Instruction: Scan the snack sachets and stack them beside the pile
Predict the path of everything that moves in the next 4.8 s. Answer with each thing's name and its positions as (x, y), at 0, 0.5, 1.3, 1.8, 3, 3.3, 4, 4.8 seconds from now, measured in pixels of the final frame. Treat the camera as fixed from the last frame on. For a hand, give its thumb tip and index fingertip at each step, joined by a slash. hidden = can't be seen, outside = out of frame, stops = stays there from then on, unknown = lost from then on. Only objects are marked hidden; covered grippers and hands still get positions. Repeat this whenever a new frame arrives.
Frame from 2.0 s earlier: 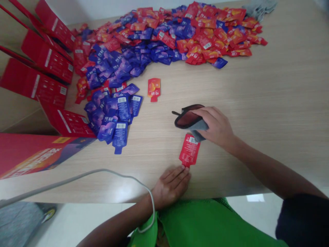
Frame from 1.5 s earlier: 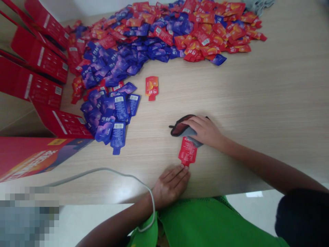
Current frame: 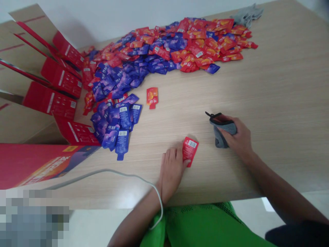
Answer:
grey cloth bunched with dark sunglasses: (223, 130) (226, 129) (181, 161) (185, 135) (184, 132) (181, 152) (178, 158) (215, 126)
red and orange snack sachet: (190, 151) (189, 153) (184, 155) (184, 155) (184, 155) (184, 155) (184, 155) (187, 151)
left hand: (189, 158)/(184, 145) (185, 168)/(188, 162) (179, 188)/(187, 180) (181, 186)/(188, 178) (182, 184)/(188, 178) (181, 184)/(188, 178) (182, 184)/(188, 178) (188, 166)/(178, 150)
right hand: (219, 128)/(222, 117) (222, 127)/(226, 116) (187, 162)/(180, 153) (187, 142)/(180, 129) (186, 138)/(180, 126) (181, 156)/(172, 148) (180, 160)/(171, 153) (212, 125)/(213, 113)

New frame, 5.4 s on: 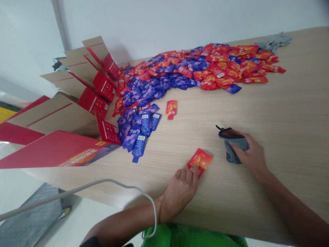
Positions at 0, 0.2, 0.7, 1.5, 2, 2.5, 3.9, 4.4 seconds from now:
grey cloth bunched with dark sunglasses: (233, 145) (234, 145) (235, 145) (234, 145) (233, 145) (232, 144) (242, 139) (247, 139)
red and orange snack sachet: (199, 163) (200, 163) (196, 160) (170, 108) (181, 110) stops
blue snack sachet: hidden hidden hidden hidden hidden hidden (223, 141) (217, 177)
left hand: (192, 180)/(196, 168) (204, 186)/(197, 168) (198, 175)/(195, 167) (171, 112)/(166, 107) (177, 112)/(174, 106) (184, 86)/(183, 80) (212, 146)/(205, 149) (209, 187)/(208, 169)
right hand: (231, 142)/(232, 131) (231, 142)/(232, 131) (233, 141)/(234, 131) (232, 142)/(232, 133) (232, 142)/(231, 133) (231, 141)/(230, 132) (238, 135)/(240, 127) (242, 134)/(246, 126)

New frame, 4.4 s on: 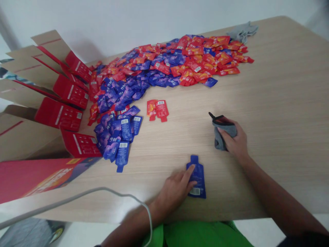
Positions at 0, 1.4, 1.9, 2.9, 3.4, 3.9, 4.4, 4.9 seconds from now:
grey cloth bunched with dark sunglasses: (224, 132) (190, 187) (195, 164) (191, 153) (192, 180) (191, 182) (187, 142) (192, 174)
blue snack sachet: (196, 178) (193, 186) (193, 186) (193, 186) (193, 186) (193, 186) (193, 186) (194, 182)
left hand: (194, 184)/(192, 167) (191, 209)/(200, 203) (193, 211)/(200, 204) stops
right hand: (219, 128)/(222, 120) (194, 187)/(184, 181) (197, 172)/(188, 159) (193, 157)/(184, 148) (194, 183)/(184, 175) (196, 184)/(186, 173) (191, 148)/(183, 138) (195, 177)/(185, 169)

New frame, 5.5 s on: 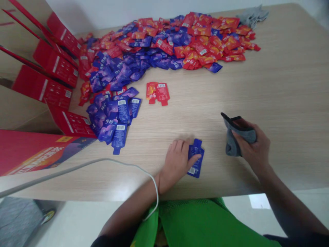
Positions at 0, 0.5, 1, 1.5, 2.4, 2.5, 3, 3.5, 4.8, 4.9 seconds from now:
grey cloth bunched with dark sunglasses: (239, 135) (237, 143) (235, 143) (195, 151) (206, 128) (212, 126) (203, 129) (192, 148) (211, 121) (230, 120)
blue snack sachet: (195, 158) (194, 154) (198, 151) stops
left hand: (200, 157)/(192, 142) (204, 149)/(202, 143) (189, 172)/(195, 168) (189, 182)/(193, 175) (190, 183)/(194, 175) (190, 183)/(194, 175) (190, 183)/(194, 176) (190, 182)/(194, 176) (190, 181)/(194, 175) (193, 179)/(195, 171)
right hand: (233, 132)/(238, 121) (233, 140)/(238, 131) (231, 141)/(235, 131) (203, 155)/(195, 144) (208, 133)/(203, 121) (212, 132)/(209, 119) (205, 133)/(200, 122) (191, 152)/(184, 144) (212, 123)/(213, 110) (224, 120)/(230, 107)

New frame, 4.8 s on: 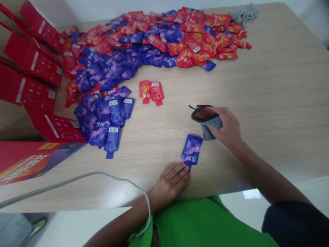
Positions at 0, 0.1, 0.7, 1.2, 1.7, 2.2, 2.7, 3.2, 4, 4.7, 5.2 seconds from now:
grey cloth bunched with dark sunglasses: (207, 121) (225, 119) (238, 123) (237, 124) (235, 125) (235, 126) (233, 126) (228, 125) (228, 125) (233, 123) (234, 123)
blue snack sachet: (192, 151) (192, 151) (194, 148) (164, 132) (116, 105) (125, 101) stops
blue snack sachet: hidden hidden hidden hidden hidden hidden hidden hidden (166, 71) (201, 140) (194, 153)
left hand: (188, 182)/(192, 176) (190, 180)/(193, 172) (196, 163)/(194, 147) (154, 137)/(150, 127) (115, 108)/(103, 99) (126, 111)/(123, 103) (158, 83)/(158, 79) (174, 68)/(171, 61) (164, 73)/(159, 70) (192, 137)/(189, 148) (188, 181)/(192, 167)
right hand: (208, 122)/(208, 109) (219, 119)/(225, 106) (233, 119)/(242, 110) (233, 119)/(239, 111) (231, 120)/(236, 112) (230, 120)/(235, 112) (230, 120)/(232, 113) (225, 120)/(226, 113) (225, 119)/(227, 112) (229, 119)/(232, 111) (230, 118)/(234, 111)

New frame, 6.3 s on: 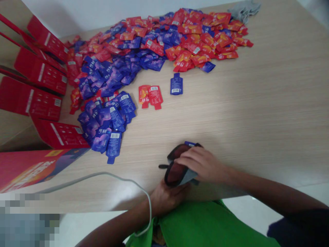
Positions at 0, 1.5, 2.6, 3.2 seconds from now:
grey cloth bunched with dark sunglasses: (181, 166) (184, 168) (182, 145) (226, 131)
left hand: (184, 191)/(190, 188) (184, 192)/(191, 188) (185, 192)/(191, 186) (195, 181)/(188, 160)
right hand: (188, 166)/(177, 160) (185, 171)/(176, 165) (183, 149)/(176, 139) (221, 128)/(225, 117)

